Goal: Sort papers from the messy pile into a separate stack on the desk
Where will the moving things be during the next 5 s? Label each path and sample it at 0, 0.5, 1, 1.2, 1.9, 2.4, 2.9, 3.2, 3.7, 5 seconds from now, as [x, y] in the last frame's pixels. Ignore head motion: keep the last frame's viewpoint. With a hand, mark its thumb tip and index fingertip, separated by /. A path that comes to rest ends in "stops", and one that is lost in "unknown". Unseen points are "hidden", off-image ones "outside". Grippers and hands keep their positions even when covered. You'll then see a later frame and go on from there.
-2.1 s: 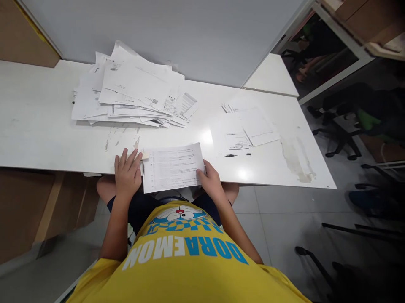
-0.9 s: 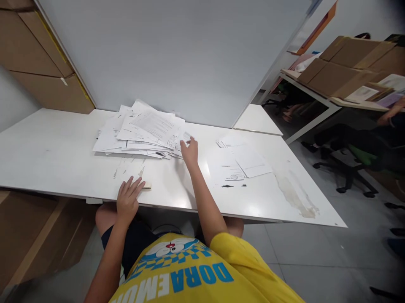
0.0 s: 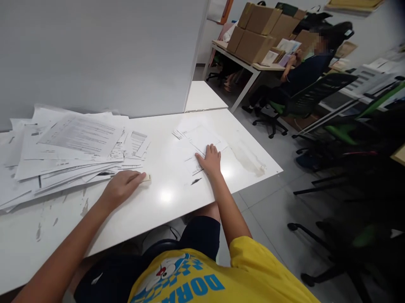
cream stapler: [144, 178] [144, 170] [146, 172] [146, 174] [144, 172] [143, 169] [141, 166] [141, 165] [141, 166] [135, 170]
paper with rectangular diagram: [208, 141] [200, 138] [182, 147] [181, 151] [182, 160] [181, 167] [173, 174] [171, 172] [176, 168] [184, 179]
left hand: [137, 182]/[144, 176] [141, 175]/[150, 164] [142, 179]/[150, 168] [143, 178]/[149, 168] [145, 175]/[146, 163] [143, 171]/[145, 160] [140, 167]/[142, 158] [140, 167]/[142, 158] [140, 168]/[143, 159] [178, 186]/[182, 175]
right hand: [198, 153]/[206, 145] [205, 154]/[204, 153] [199, 163]/[195, 164] [197, 165]/[193, 168] [199, 158]/[200, 152] [200, 155]/[202, 164] [192, 163]/[191, 163] [186, 170]/[184, 155] [193, 165]/[185, 154] [193, 165]/[190, 160]

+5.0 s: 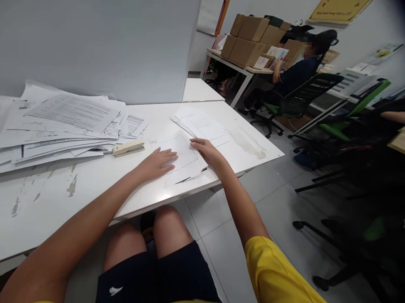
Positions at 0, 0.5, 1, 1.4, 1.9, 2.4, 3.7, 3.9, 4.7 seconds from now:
cream stapler: [128, 148] [138, 144] [140, 145] [143, 146] hidden hidden [143, 149] [143, 148] [144, 146]
paper with rectangular diagram: [182, 157] [172, 140] [168, 148] [172, 151] [126, 137] [65, 118] stops
paper with small lined table: hidden hidden hidden hidden [202, 127] [202, 127] [201, 130] [197, 130] [168, 143]
left hand: [175, 166]/[179, 158] [138, 143]/[141, 138] [143, 145]/[144, 145] [144, 145]/[144, 145] [139, 144]/[141, 140] unknown
right hand: [190, 144]/[188, 141] [181, 145]/[186, 143] [174, 150]/[179, 149] [176, 152]/[178, 151] unknown

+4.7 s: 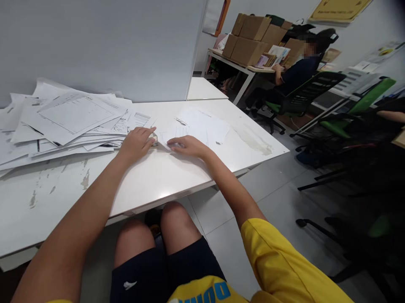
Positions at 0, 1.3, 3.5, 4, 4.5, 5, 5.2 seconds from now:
paper with small lined table: [178, 136] [183, 142] [186, 138] [184, 137] [190, 123] [181, 139] [184, 142]
left hand: [153, 139]/[156, 132] [159, 150]/[162, 143] [150, 139]/[150, 137] stops
right hand: [172, 146]/[166, 144] [190, 135]/[195, 131] [200, 132]/[197, 126] [198, 133]/[192, 126] [197, 122]/[193, 117] [197, 136]/[190, 126] [198, 137]/[192, 128]

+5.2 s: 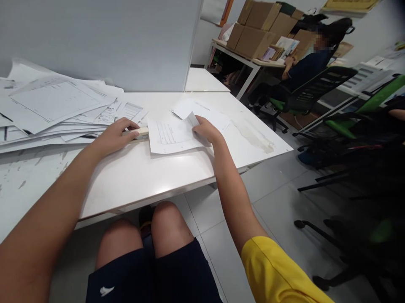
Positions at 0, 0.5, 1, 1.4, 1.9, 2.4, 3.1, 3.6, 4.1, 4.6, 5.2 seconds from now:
paper with small lined table: [175, 136] [175, 140] [171, 141] [171, 139] [176, 115] [64, 78] [59, 92] stops
blank white paper: hidden hidden hidden hidden hidden [195, 116] [198, 114] [199, 115] [199, 114] [203, 118] [197, 116]
left hand: [138, 133]/[138, 131] [137, 134]/[138, 132] [138, 134]/[140, 132] [143, 135]/[146, 135] [139, 133]/[144, 131] [141, 134]/[149, 134] [138, 127]/[147, 127] stops
right hand: [194, 131]/[188, 122] [196, 135]/[189, 125] [190, 135]/[185, 123] [190, 133]/[188, 121] [200, 114]/[202, 102] [98, 86]/[110, 80] [194, 114]/[198, 121] [197, 112]/[196, 118] [198, 112]/[196, 108] [185, 116]/[186, 113] [195, 108]/[188, 105]

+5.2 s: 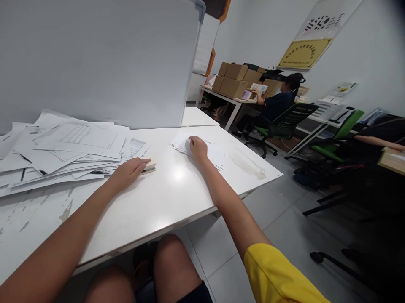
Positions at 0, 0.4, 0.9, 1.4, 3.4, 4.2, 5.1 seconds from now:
blank white paper: [196, 150] [199, 139] [195, 124] [170, 145] [178, 162] [178, 162] [105, 121]
left hand: [145, 164]/[150, 161] [145, 164]/[150, 161] [146, 164]/[151, 161] [154, 166]/[158, 156] [149, 167]/[153, 158] [151, 167]/[156, 164] [149, 169]/[155, 165]
right hand: [193, 142]/[187, 139] [203, 133]/[204, 124] [213, 127]/[215, 121] [188, 140]/[189, 133] [195, 157]/[194, 153] [194, 156]/[192, 153] [134, 131]/[137, 131]

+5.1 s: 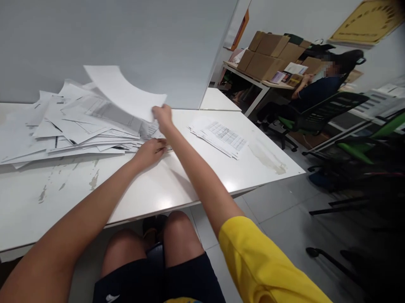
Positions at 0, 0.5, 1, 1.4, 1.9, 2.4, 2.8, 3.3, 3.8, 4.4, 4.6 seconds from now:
cream stapler: [164, 148] [166, 146] [167, 144] [167, 146] [167, 145] [168, 146] [168, 148] [167, 149] [162, 157] stops
blank white paper: [125, 93] [105, 111] stops
paper with dense printed table: [221, 136] [221, 136] [221, 136] [248, 136] [247, 138] [243, 141] [242, 140] [221, 130] [155, 156] [152, 143] [156, 135]
left hand: [165, 148]/[171, 145] [165, 146]/[168, 132] [164, 144]/[167, 137] [165, 144]/[167, 138] [164, 144]/[168, 137] [166, 146]/[169, 140] [166, 146]/[170, 142] [165, 148]/[171, 143] [160, 134]/[169, 130] [165, 138]/[161, 132] [157, 133]/[150, 129]
right hand: [152, 107]/[155, 107] [210, 131]/[218, 129] [211, 131]/[219, 127] [221, 131]/[224, 120] [213, 134]/[217, 131] [215, 135]/[215, 127] [219, 135]/[217, 125] [218, 125]/[216, 115] [175, 145]/[163, 132] [190, 125]/[185, 119] [193, 129]/[187, 122]

